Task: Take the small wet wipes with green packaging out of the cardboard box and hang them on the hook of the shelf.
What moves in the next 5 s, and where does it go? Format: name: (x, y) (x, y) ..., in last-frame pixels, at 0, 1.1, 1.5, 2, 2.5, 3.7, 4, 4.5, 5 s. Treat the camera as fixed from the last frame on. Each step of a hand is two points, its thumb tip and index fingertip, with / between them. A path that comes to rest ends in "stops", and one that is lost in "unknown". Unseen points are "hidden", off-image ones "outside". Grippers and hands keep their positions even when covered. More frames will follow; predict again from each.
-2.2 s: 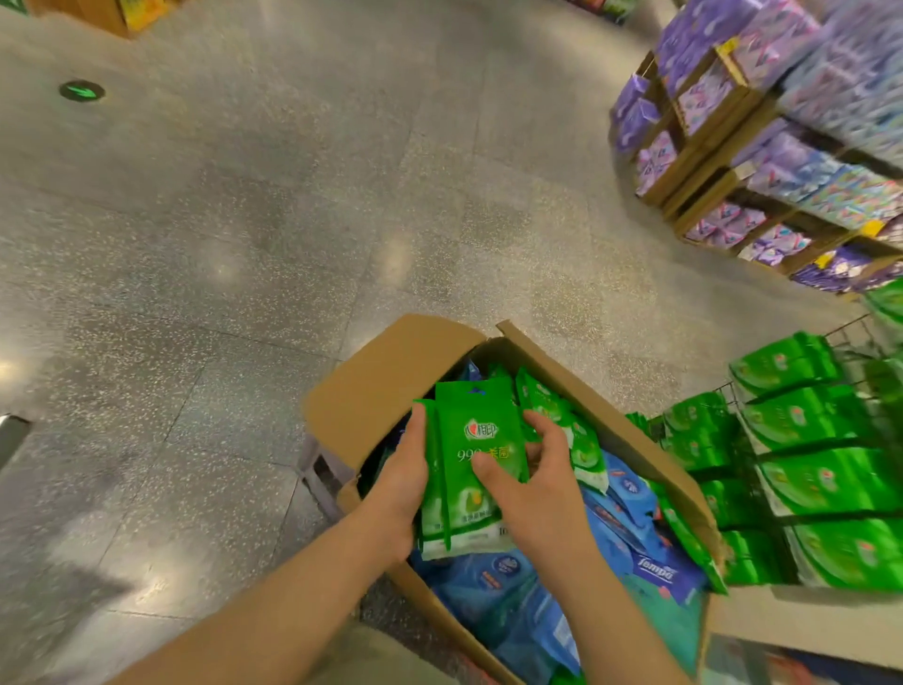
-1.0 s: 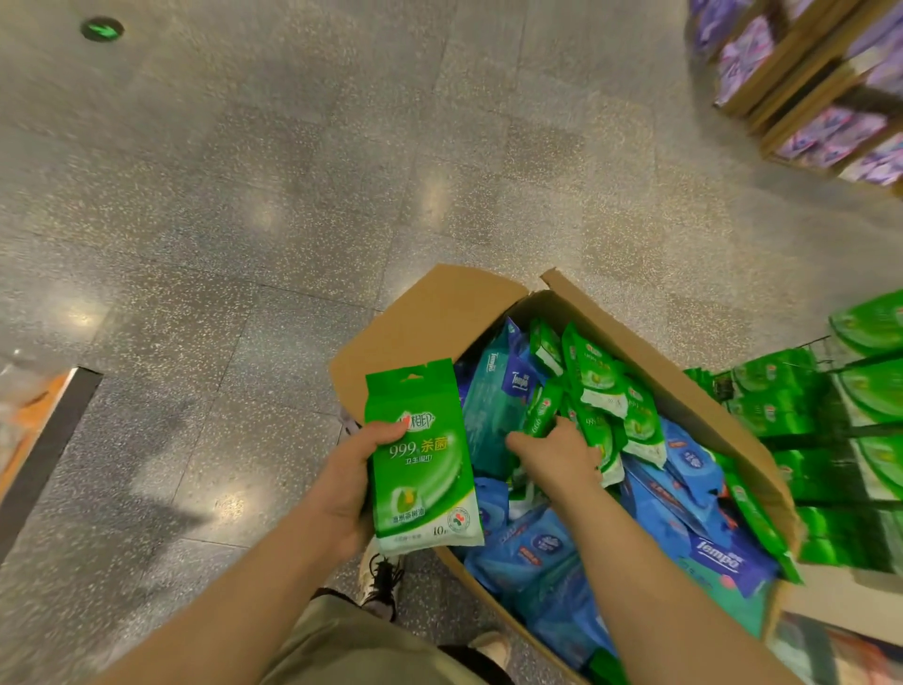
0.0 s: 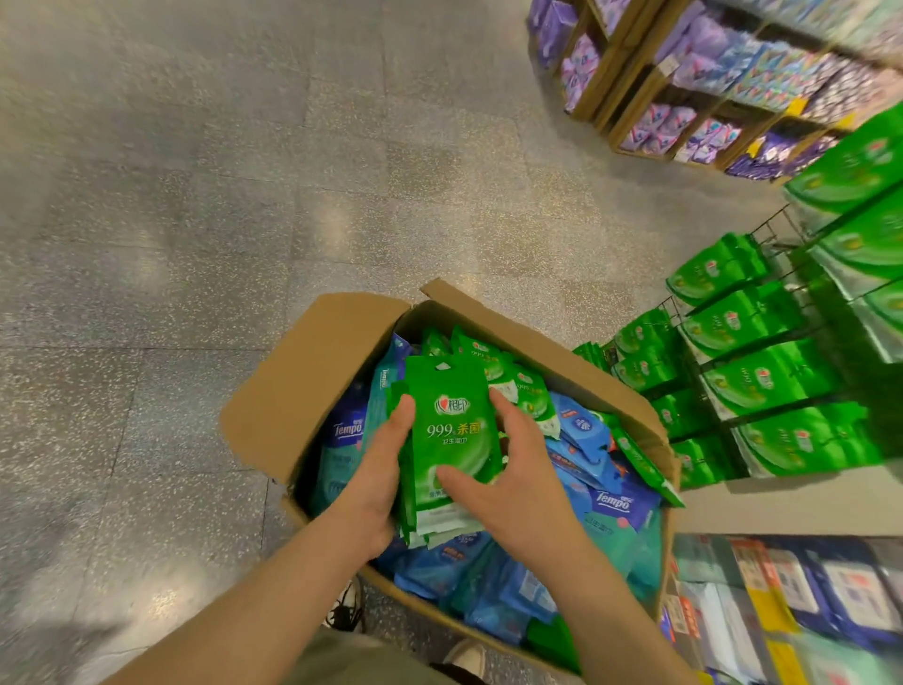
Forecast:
stack of green wet wipe packs: (430, 466) (599, 573) (726, 613) outside outside hidden outside outside hidden
green wet wipe pack: (642, 460) (682, 458) (842, 589) outside outside hidden hidden hidden hidden
left hand: (415, 400)/(455, 415) (593, 543)/(594, 528) (761, 583)/(725, 559) outside outside unknown
right hand: (435, 471)/(490, 386) (682, 492)/(691, 458) (790, 646)/outside outside outside unknown

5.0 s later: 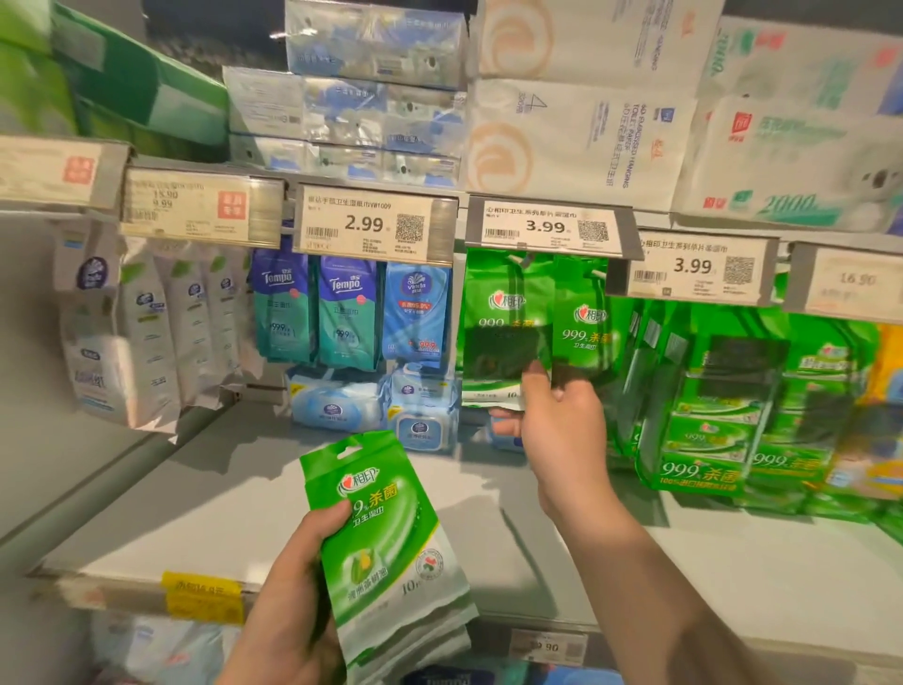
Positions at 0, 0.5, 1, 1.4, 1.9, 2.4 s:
stack of green wet wipe packs: (385, 554) (417, 549) (458, 579) (475, 550) (471, 548) (460, 556)
green wet wipe pack: hidden hidden (500, 498) (638, 414) (649, 387) (622, 380)
left hand: (385, 427)/(383, 518) (404, 458)/(424, 526) (453, 485)/(502, 505) (473, 494)/(499, 514) (518, 506)/(477, 548) (438, 514)/(469, 548)
right hand: (534, 359)/(532, 380) (476, 450)/(478, 489) (528, 491)/(524, 493) (664, 455)/(673, 433) (677, 404)/(668, 394) (650, 383)/(652, 380)

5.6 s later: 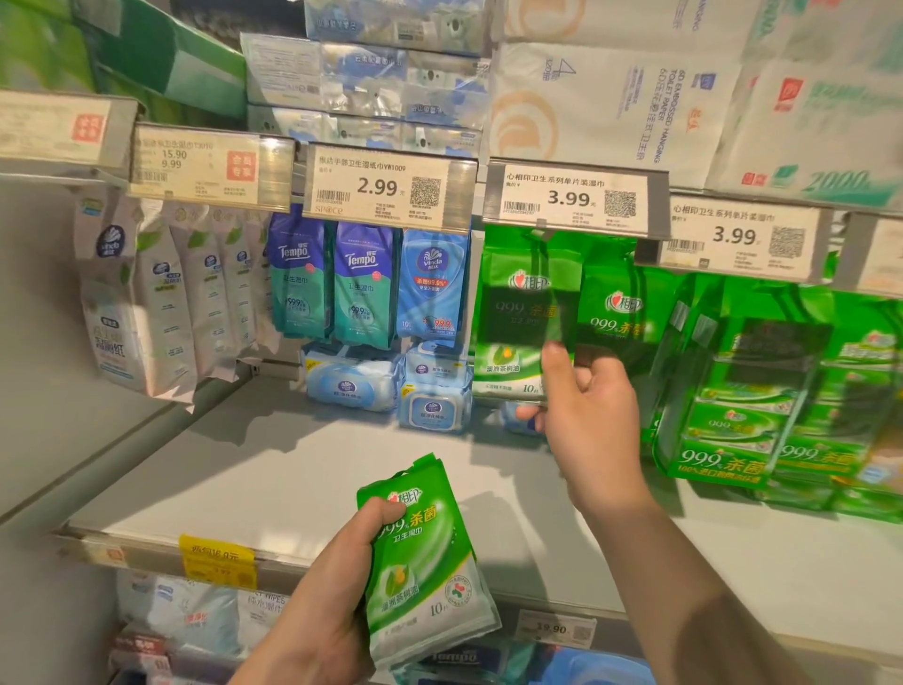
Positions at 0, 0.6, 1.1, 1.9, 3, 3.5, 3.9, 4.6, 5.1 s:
stack of green wet wipe packs: (426, 562) (474, 558) (472, 547) (473, 543) (464, 555) (449, 545) (442, 551) (419, 535) (424, 535)
green wet wipe pack: hidden (487, 558) (555, 497) (681, 360) (639, 340) (629, 325) stops
green wet wipe pack: hidden hidden hidden hidden hidden (458, 545) (460, 544) (545, 391) (561, 337)
left hand: (377, 497)/(365, 490) (491, 520)/(506, 534) (476, 499)/(497, 513) (470, 501)/(487, 516) (453, 546)/(475, 535) (450, 529)/(452, 513) (459, 523)/(458, 512) (425, 518)/(427, 495) (429, 520)/(433, 498)
right hand: (551, 336)/(554, 367) (499, 519)/(541, 569) (581, 486)/(584, 497) (710, 373)/(708, 369) (677, 340)/(675, 361) (529, 482)/(528, 499) (519, 513)/(531, 533) (566, 440)/(561, 423) (582, 373)/(566, 367)

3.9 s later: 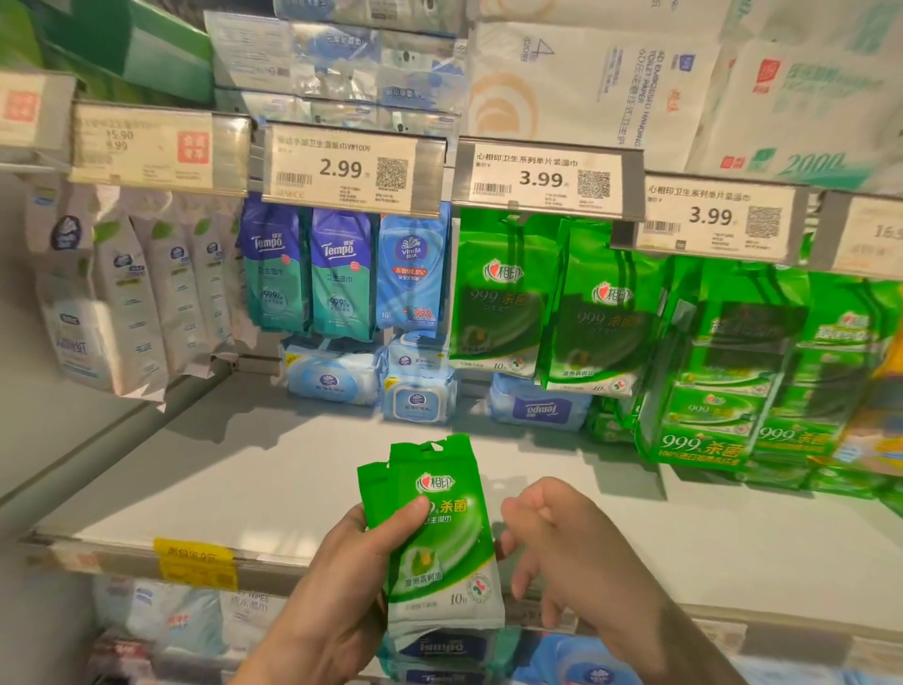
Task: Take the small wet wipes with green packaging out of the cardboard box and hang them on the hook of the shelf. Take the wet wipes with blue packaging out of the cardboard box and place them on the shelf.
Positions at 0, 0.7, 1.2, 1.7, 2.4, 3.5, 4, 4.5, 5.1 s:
stack of green wet wipe packs: (423, 544) (401, 529) (405, 528) (404, 531) (478, 494) (650, 359) (618, 349) (605, 330) hidden
green wet wipe pack: (442, 537) (523, 380) (537, 324) (521, 317) (506, 302) (506, 302) (506, 302) (506, 302) hidden
left hand: (440, 515)/(440, 504) (406, 512)/(408, 488) (410, 513)/(414, 491) (405, 523)/(410, 495) (478, 493)/(482, 451) (639, 406)/(634, 409) (599, 380)/(586, 425) (531, 455)/(526, 456) outside
right hand: (501, 503)/(513, 523) (546, 429)/(540, 412) (559, 361)/(543, 355) (533, 343)/(534, 355) (520, 514)/(509, 517) (688, 421)/(651, 432) (651, 382)/(643, 393) (584, 463)/(572, 467) outside

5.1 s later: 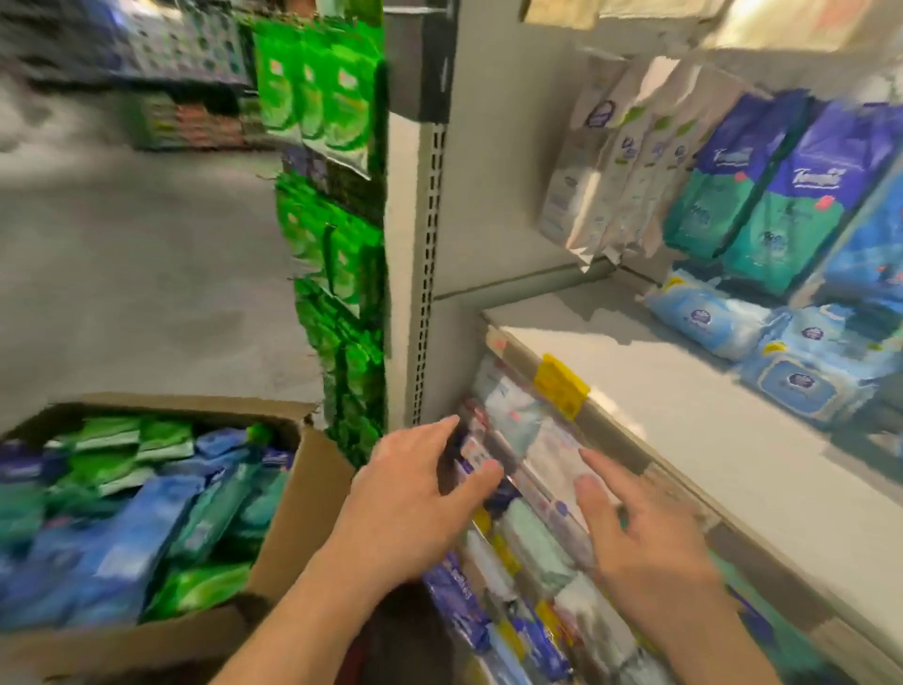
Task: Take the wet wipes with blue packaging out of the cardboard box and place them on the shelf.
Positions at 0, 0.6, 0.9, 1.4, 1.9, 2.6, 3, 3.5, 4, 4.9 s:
stack of green wet wipe packs: hidden hidden hidden (102, 466) (102, 466) (98, 462) outside outside outside outside
green wet wipe pack: hidden hidden hidden (120, 430) (120, 430) (120, 430) (120, 430) (109, 429) outside hidden
green wet wipe pack: hidden hidden hidden hidden (66, 435) (66, 435) (66, 435) (66, 435) (66, 435) outside
left hand: (497, 465)/(462, 408) outside outside outside outside outside outside/(21, 463) outside outside outside
right hand: (577, 474)/(569, 443) (29, 469)/(126, 413) outside/(39, 401) (20, 408)/(55, 378) (39, 430)/(82, 415) (61, 493)/(116, 470) outside/(17, 476) (70, 452)/(132, 433) outside outside

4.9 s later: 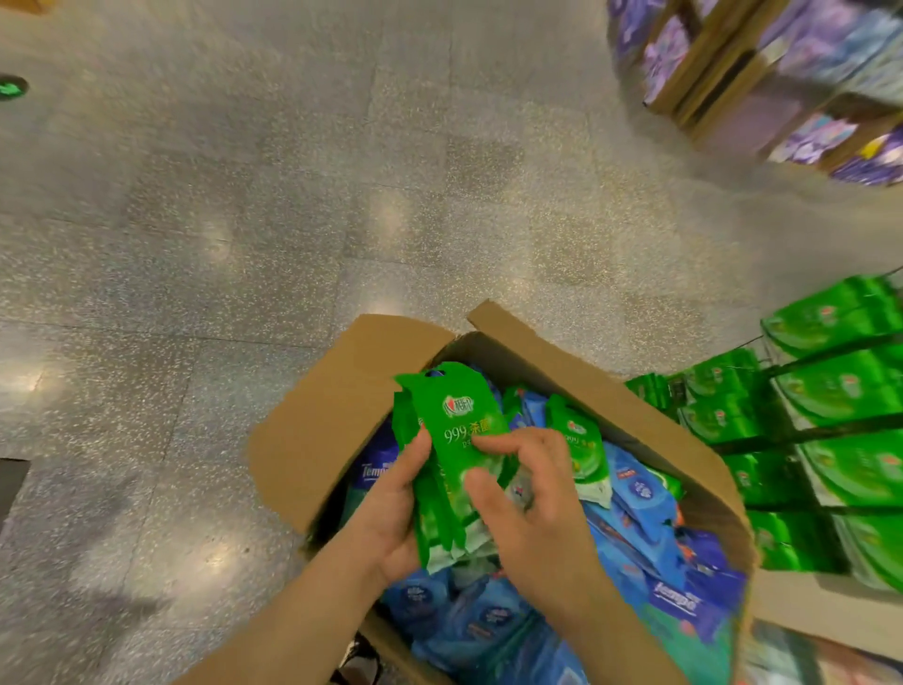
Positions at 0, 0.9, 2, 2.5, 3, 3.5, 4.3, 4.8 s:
stack of green wet wipe packs: (440, 487) (456, 484) (670, 649) outside outside hidden hidden hidden
green wet wipe pack: (470, 445) (439, 493) hidden hidden hidden hidden hidden hidden
green wet wipe pack: (580, 449) (569, 452) (700, 668) outside hidden hidden hidden hidden
left hand: (458, 443)/(495, 440) (460, 457)/(478, 458) (750, 664)/(705, 592) outside unknown
right hand: (467, 479)/(474, 443) (545, 446)/(574, 465) outside/(724, 569) outside unknown

